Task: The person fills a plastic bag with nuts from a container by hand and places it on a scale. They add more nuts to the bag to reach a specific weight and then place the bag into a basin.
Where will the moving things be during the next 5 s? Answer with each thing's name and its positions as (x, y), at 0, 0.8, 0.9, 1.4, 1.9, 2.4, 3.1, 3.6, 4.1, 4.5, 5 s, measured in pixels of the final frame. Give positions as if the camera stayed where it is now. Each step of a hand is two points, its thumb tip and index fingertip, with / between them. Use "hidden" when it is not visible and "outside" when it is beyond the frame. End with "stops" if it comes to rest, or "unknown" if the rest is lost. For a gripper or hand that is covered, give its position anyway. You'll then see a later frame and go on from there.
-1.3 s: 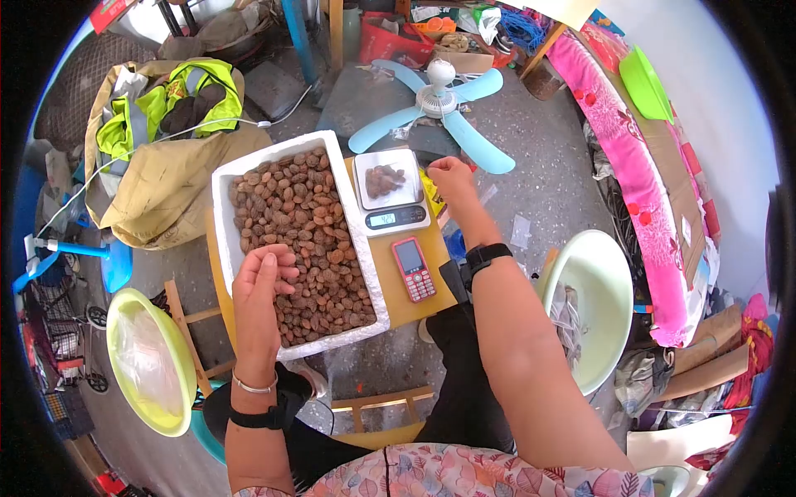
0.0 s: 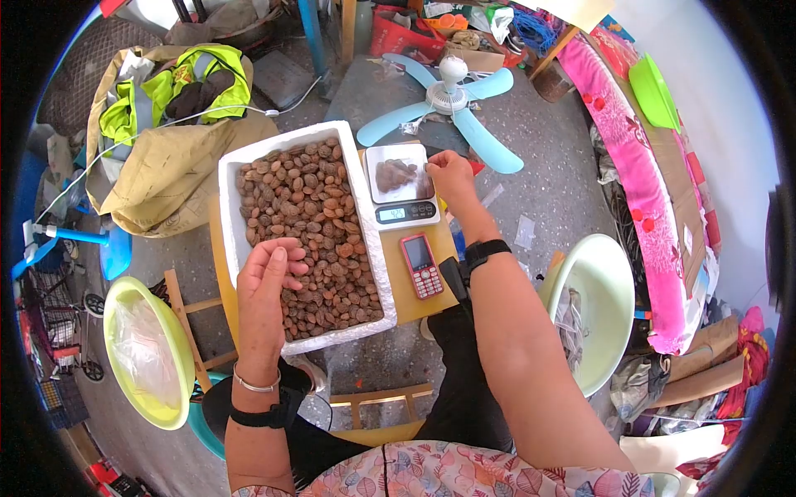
small clear plastic bag of nuts: (396, 175) (395, 174) (396, 174) (395, 174) (396, 175) (396, 174) (395, 174) (394, 174) (396, 175) (396, 175) (433, 161)
left hand: (280, 247)/(295, 244) (284, 248)/(298, 245) (283, 248)/(297, 244) (285, 249)/(298, 244) (286, 248)/(300, 244) (286, 248)/(300, 244) (285, 247)/(300, 245) (293, 246)/(306, 243) (293, 248)/(306, 242) (294, 248)/(307, 242) (312, 253)/(323, 246)

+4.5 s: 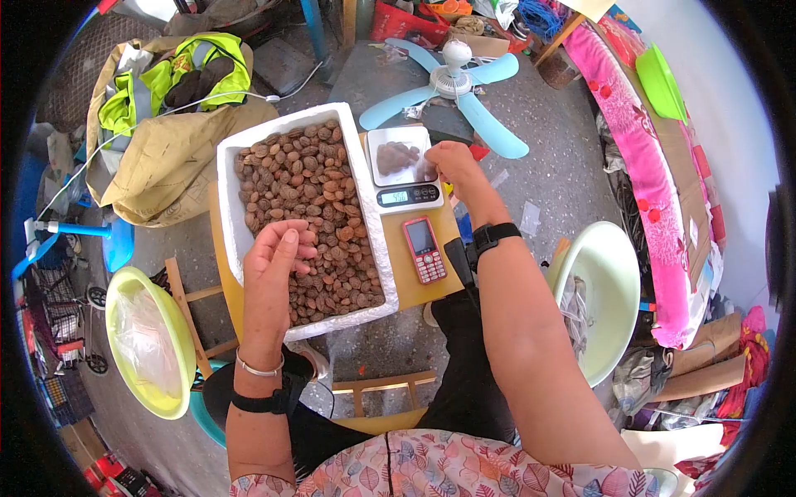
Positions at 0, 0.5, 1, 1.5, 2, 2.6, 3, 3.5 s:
small clear plastic bag of nuts: (398, 158) (434, 141) (376, 426) (389, 458) (412, 457) (407, 476) (426, 466) (621, 332)
left hand: (291, 231)/(305, 225) (309, 236)/(321, 228) (348, 403)/(363, 418) (381, 462)/(384, 468) (397, 466)/(397, 473) (394, 468)/(396, 474) (418, 474)/(419, 478) (333, 464)/(343, 466)
right hand: (425, 157)/(428, 160) (438, 133)/(439, 136) (392, 415)/(393, 415) (431, 458)/(425, 454) (434, 448)/(434, 444) (419, 490)/(407, 479) (439, 471)/(440, 466) (625, 332)/(627, 328)

